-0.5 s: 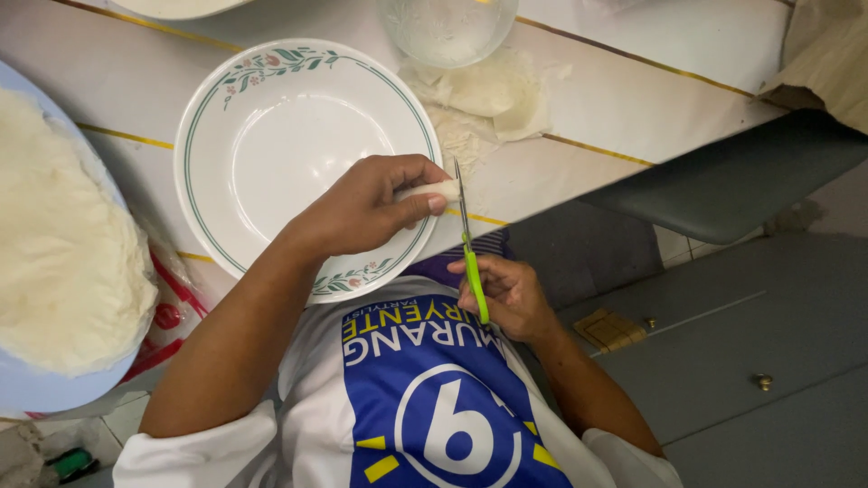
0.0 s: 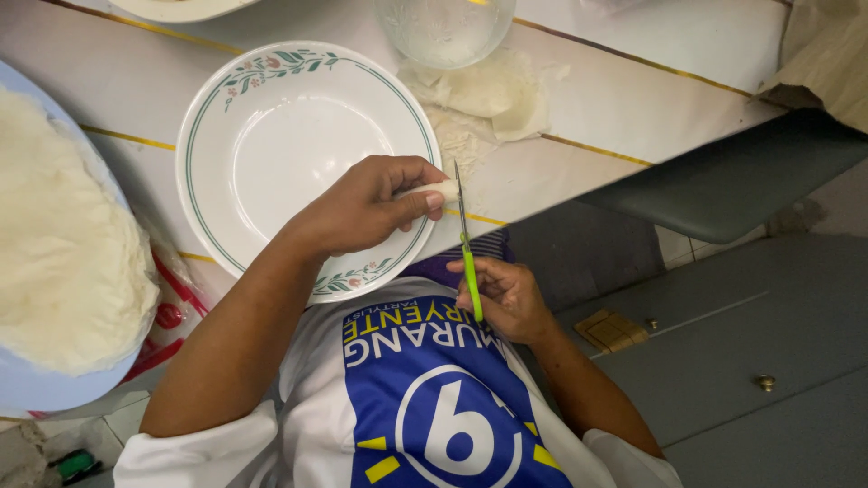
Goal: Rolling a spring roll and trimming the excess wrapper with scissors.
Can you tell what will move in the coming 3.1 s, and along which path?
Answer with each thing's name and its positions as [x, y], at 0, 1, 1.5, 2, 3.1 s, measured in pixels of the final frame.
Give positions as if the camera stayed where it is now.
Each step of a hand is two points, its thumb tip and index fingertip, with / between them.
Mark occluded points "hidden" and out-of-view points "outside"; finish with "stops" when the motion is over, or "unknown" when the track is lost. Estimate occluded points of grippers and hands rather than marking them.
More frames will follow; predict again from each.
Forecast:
left hand: [443, 197]/[449, 198] [452, 201]/[458, 189] [449, 196]/[455, 182] [448, 198]/[452, 187] [449, 205]/[454, 197]
right hand: [458, 298]/[450, 265] [475, 310]/[458, 271] [471, 310]/[450, 269] [465, 307]/[448, 268] [457, 307]/[448, 278]

